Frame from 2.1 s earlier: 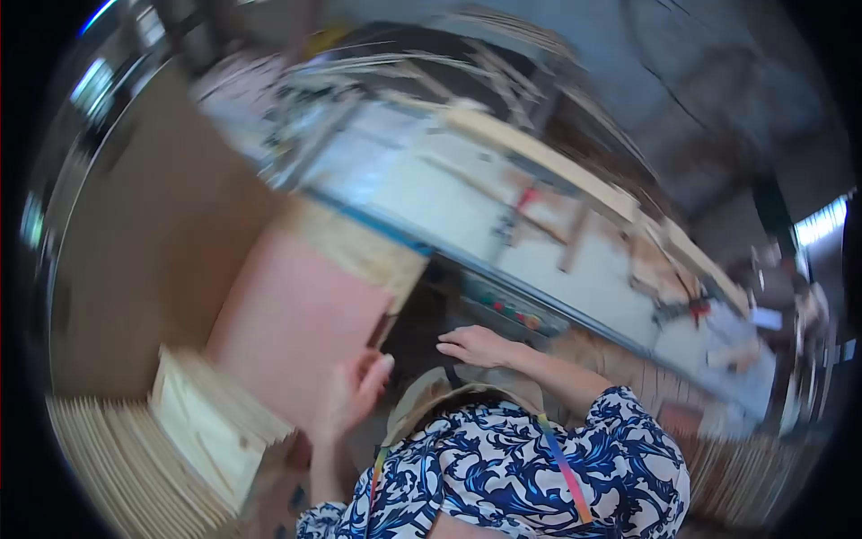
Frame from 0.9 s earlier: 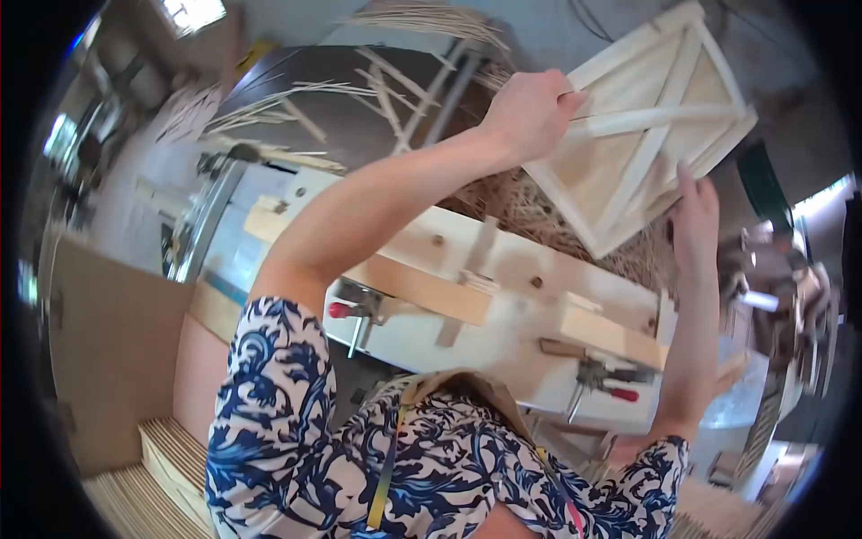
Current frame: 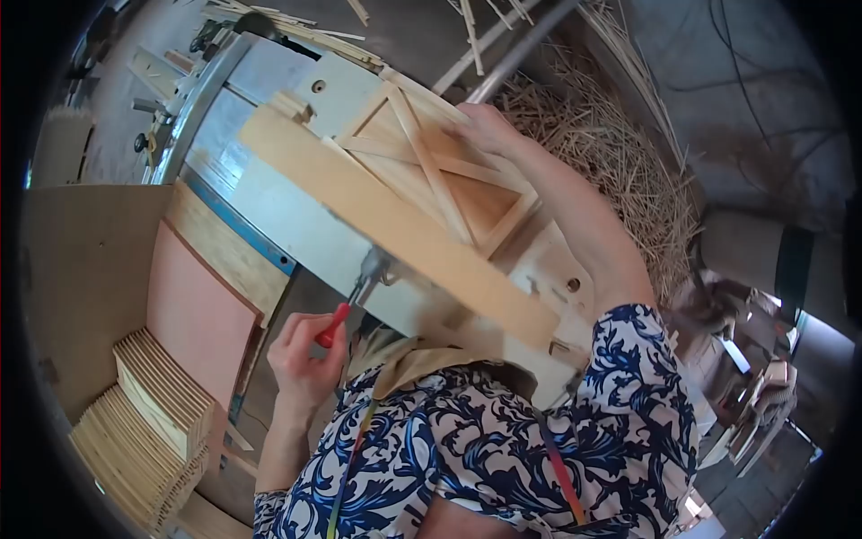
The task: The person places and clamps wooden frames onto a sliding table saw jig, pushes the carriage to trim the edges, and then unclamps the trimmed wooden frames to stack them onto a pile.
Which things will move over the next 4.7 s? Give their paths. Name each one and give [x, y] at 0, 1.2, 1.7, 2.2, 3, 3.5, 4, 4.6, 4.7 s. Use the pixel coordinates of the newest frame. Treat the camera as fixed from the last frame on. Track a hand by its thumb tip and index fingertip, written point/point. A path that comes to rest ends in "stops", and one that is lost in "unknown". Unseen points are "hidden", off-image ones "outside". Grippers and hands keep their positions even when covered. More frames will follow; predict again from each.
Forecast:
cross-braced wooden frame: [434, 164] [450, 202] stops
cross-braced wooden frame with dark knots: hidden hidden hidden [694, 462] [615, 280] [606, 294] [623, 301] [609, 298] [609, 298]
sliding saw carriage with white jig board: [519, 296] [519, 296] [519, 296] [519, 296] [519, 296] [519, 296] [519, 296] [536, 292] [528, 279]
red-handled toggle clamp with wooden bar: [374, 267] [393, 254] stops
red-handled toggle clamp with wooden bar: [614, 403] [614, 403] [614, 403] [614, 406] [614, 409] [620, 382] [624, 352] [596, 357] [596, 357]
left hand: [347, 330]/[339, 320] [474, 387]/[462, 333] [596, 453]/[618, 436] [719, 497]/[732, 450] [650, 288]/[650, 272] [637, 297]/[635, 282] [668, 284]/[668, 265] [378, 298]/[374, 296] [365, 277]/[365, 274]

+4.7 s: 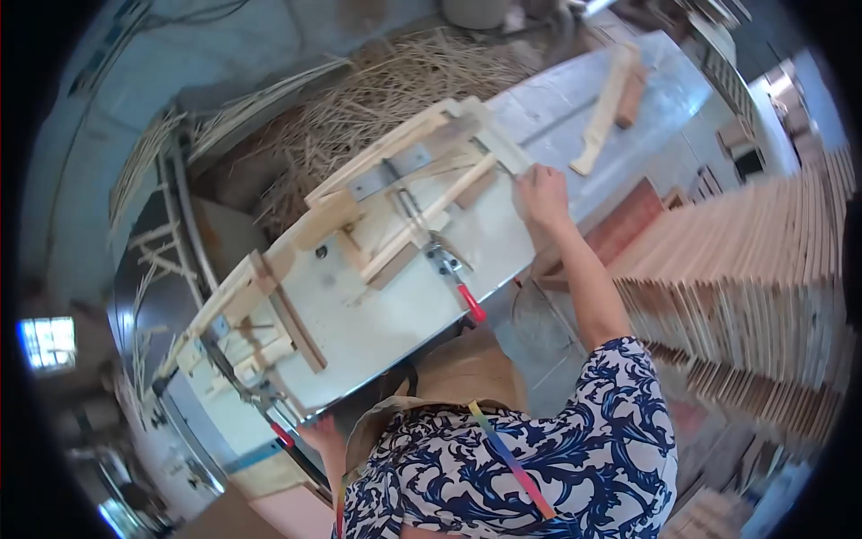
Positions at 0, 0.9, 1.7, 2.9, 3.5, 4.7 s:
sliding saw carriage with white jig board: [337, 296] [351, 295] [356, 298] [443, 243] [474, 208] [468, 166]
left hand: [306, 417]/[317, 414] [293, 416]/[308, 417] [318, 396]/[332, 402] [518, 222]/[524, 247] [518, 225]/[524, 252] [522, 208]/[530, 225]
right hand: [529, 176]/[547, 173] [495, 180]/[527, 182] [517, 186]/[510, 166] [651, 94]/[657, 98] [655, 97]/[660, 100] [695, 80]/[694, 88]

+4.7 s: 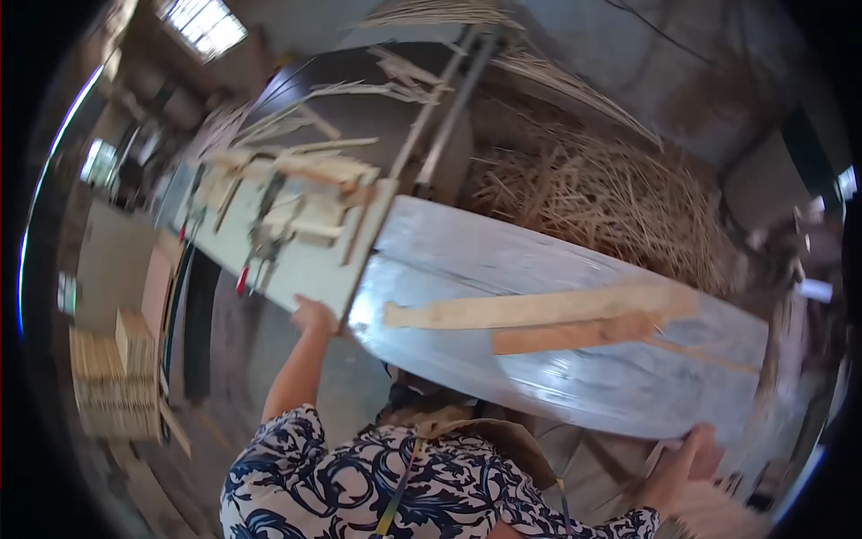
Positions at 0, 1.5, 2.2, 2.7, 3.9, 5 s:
cross-braced wooden frame: [222, 182] [222, 182] [222, 182] [224, 183] [113, 338] [107, 318]
red-handled toggle clamp with wooden bar: [195, 209] [189, 196] [171, 205] stops
red-handled toggle clamp with wooden bar: [265, 229] [274, 235] [233, 236] hidden hidden [252, 234]
left hand: [305, 293]/[318, 313] [181, 215]/[181, 224] [143, 197]/[159, 200] [151, 237]/[154, 243] [117, 350]/[123, 348] [116, 215]/[120, 215]
right hand: [715, 419]/[704, 425] [241, 266]/[260, 265] [208, 248]/[216, 235] [229, 154]/[238, 149] [112, 319]/[113, 317] [183, 290]/[192, 287]

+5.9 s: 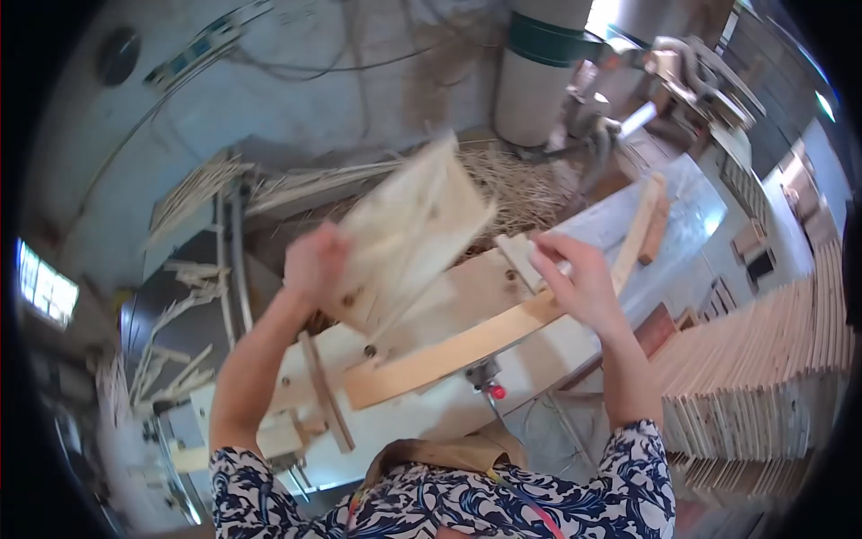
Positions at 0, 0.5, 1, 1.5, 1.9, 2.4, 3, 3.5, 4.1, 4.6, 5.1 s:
cross-braced wooden frame with dark knots: [401, 240] [196, 351] [267, 399] [282, 406] stops
cross-braced wooden frame: hidden hidden hidden hidden hidden hidden hidden [259, 344] [402, 295] [432, 305] [451, 307]
red-handled toggle clamp with wooden bar: [195, 478] [195, 478] [239, 471] [257, 454] [278, 439] [282, 453] stops
red-handled toggle clamp with wooden bar: [482, 369] [482, 369] [482, 369] [482, 369] [482, 369] [482, 369] [482, 369] [482, 369] [480, 364] [472, 362] [460, 337]
left hand: [356, 243]/[343, 249] [189, 475]/[193, 477] [257, 482]/[247, 482] [283, 491]/[277, 493] [305, 470]/[302, 475] [277, 468]/[253, 456] [383, 435]/[388, 416] [200, 352]/[220, 328] [379, 282]/[376, 276] [437, 289]/[422, 285] [445, 277]/[430, 269]
right hand: [543, 258]/[546, 241] [198, 305]/[198, 293] [251, 373]/[250, 366] [261, 372]/[261, 364] [237, 386]/[235, 377] unknown

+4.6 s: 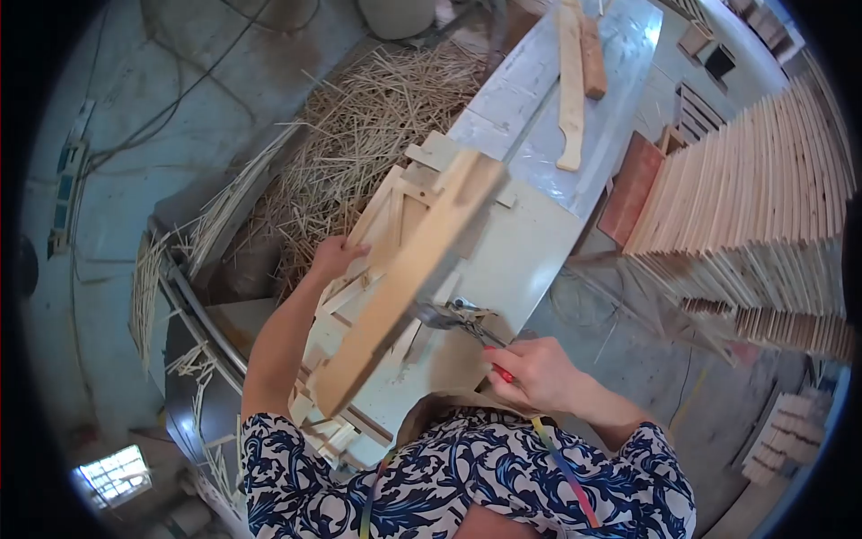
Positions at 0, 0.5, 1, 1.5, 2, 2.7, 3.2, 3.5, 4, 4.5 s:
cross-braced wooden frame: [384, 263] [405, 252] stops
sliding saw carriage with white jig board: [397, 377] [397, 377] [397, 377] [380, 379] [394, 378] [397, 370] [415, 347] [440, 328] [486, 266] [511, 208]
red-handled toggle clamp with wooden bar: [444, 317] [427, 284] [460, 290] stops
left hand: [375, 247]/[361, 250] [377, 229]/[360, 228] [403, 469]/[401, 464] [377, 464]/[390, 471] [375, 476]/[384, 482] [377, 462]/[398, 470] [517, 278]/[512, 291] [508, 244]/[520, 264] [518, 234]/[531, 254] [530, 226]/[542, 250]
right hand: [503, 375]/[501, 361] [479, 339]/[495, 319] [510, 251]/[509, 227] [495, 187]/[535, 180] [498, 195]/[476, 185] [498, 211]/[491, 188] [517, 207]/[499, 189] [604, 115]/[598, 118] [596, 46]/[597, 56] [604, 54]/[607, 54]

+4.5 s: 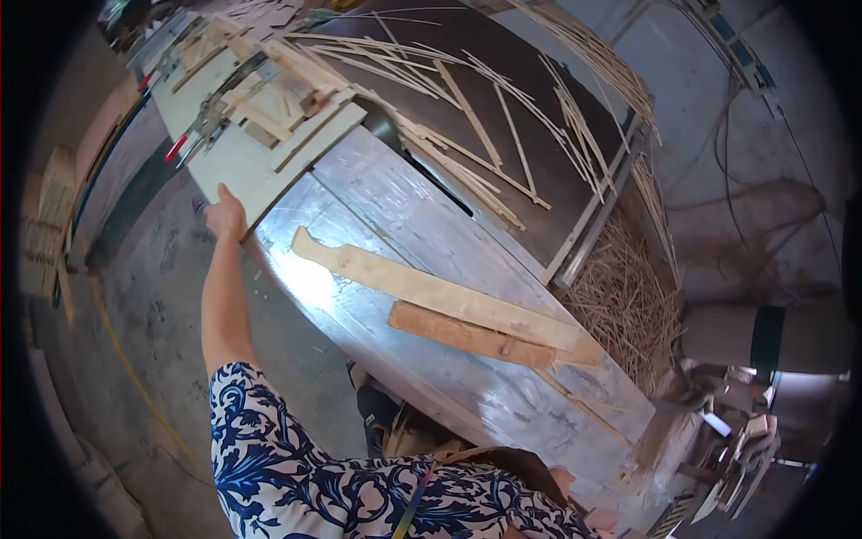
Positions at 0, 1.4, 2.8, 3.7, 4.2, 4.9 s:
cross-braced wooden frame with dark knots: [199, 47] [199, 47] [199, 47] [199, 47] [307, 93] hidden
sliding saw carriage with white jig board: [202, 94] [557, 396] [241, 168] stops
red-handled toggle clamp with wooden bar: [168, 62] hidden [237, 120] [191, 85] stops
red-handled toggle clamp with wooden bar: [215, 115] [215, 115] [447, 343] [302, 298] hidden hidden
left hand: [229, 182]/[222, 212] [413, 422]/[388, 406] [212, 142]/[200, 158] [160, 56]/[180, 75] [134, 131]/[150, 143] [77, 213]/[88, 220]
right hand: [572, 474]/[573, 479] [684, 519]/[684, 520] [396, 379]/[441, 381] [298, 286]/[435, 342] [322, 56]/[341, 49] unknown

